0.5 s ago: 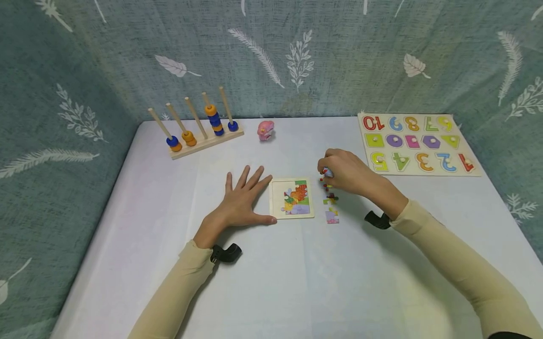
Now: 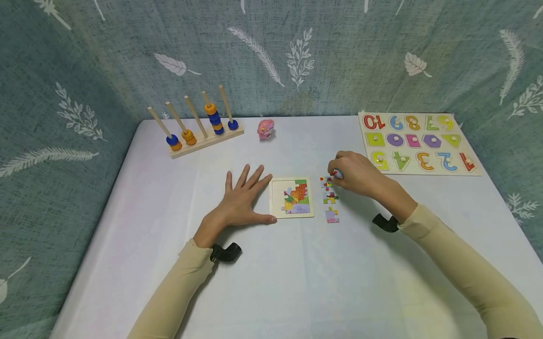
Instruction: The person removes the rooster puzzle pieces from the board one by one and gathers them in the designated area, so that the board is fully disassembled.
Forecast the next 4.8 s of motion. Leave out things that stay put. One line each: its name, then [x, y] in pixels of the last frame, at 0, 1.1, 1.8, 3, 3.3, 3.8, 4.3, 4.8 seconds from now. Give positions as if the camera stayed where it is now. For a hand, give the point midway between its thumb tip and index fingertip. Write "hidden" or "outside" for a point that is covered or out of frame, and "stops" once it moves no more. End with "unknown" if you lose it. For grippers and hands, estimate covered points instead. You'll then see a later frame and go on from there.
right hand: [324, 178] [328, 184] [326, 181] [302, 178] [296, 180] [285, 189] [281, 194] [278, 200]

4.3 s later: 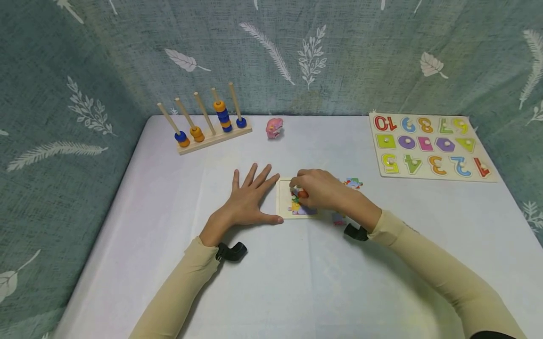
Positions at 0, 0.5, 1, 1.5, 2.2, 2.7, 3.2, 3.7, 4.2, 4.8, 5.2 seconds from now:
multicolored rooster body puzzle piece: [297, 198] [296, 197] [296, 198] [296, 198] [297, 198] [297, 197] [297, 197] [296, 197] [295, 196] [307, 189] [317, 188]
right hand: [288, 194] [286, 200] [286, 201] [285, 201] [285, 201] [285, 201] [286, 200] [286, 199] [285, 198] [295, 191] [304, 191]

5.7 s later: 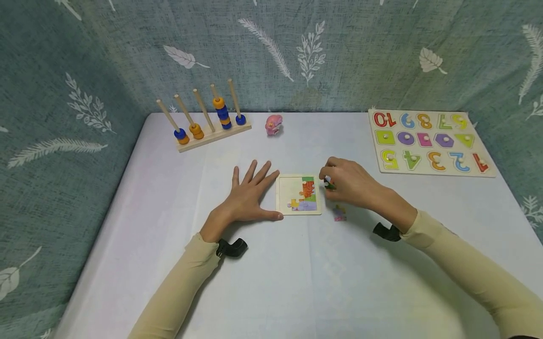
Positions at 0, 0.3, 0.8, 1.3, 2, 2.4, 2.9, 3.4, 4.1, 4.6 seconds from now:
multicolored rooster body puzzle piece: [328, 184] [338, 181] [346, 184] [354, 189] [354, 195] [355, 195] [354, 193] hidden hidden [355, 196]
right hand: [315, 186] [323, 184] [332, 185] [340, 189] [341, 198] [342, 197] [341, 194] [325, 194] [303, 199] [293, 205]

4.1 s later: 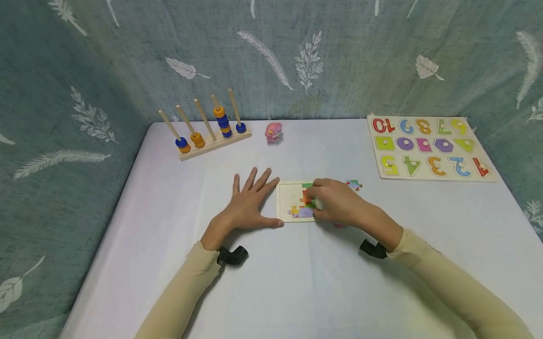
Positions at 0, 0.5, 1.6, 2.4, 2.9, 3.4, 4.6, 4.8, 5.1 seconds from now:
yellow and lavender puzzle piece: [298, 212] [298, 211] [297, 212] [297, 211] [297, 210] [302, 208] [341, 201] [349, 201] [357, 204]
right hand: [304, 206] [294, 212] [290, 215] [289, 213] [289, 211] [292, 208] [330, 202] [337, 204] [343, 206]

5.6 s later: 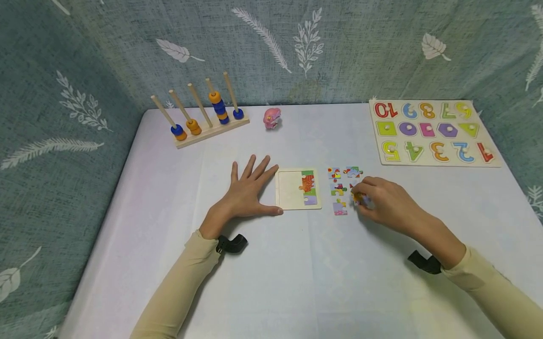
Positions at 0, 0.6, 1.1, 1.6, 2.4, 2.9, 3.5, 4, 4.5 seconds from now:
right hand: [347, 201] [347, 212] [348, 211] [348, 212] [339, 198] [325, 190] [311, 183] [302, 184] [296, 184]

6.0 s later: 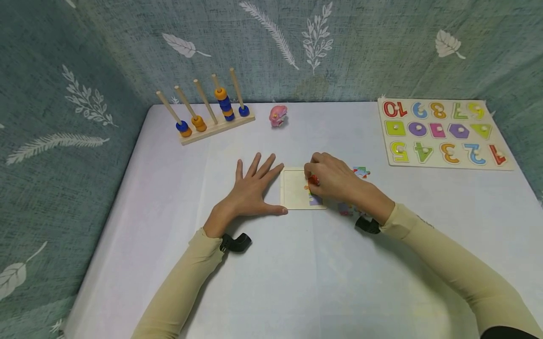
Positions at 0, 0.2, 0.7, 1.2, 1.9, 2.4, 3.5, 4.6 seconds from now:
green and red puzzle corner piece: [313, 178] [313, 177] [312, 176] [313, 175] [325, 170] [342, 170] [380, 169] [382, 173]
right hand: [301, 182] [300, 182] [300, 178] [301, 176] [312, 172] [328, 171] [366, 170] [367, 175]

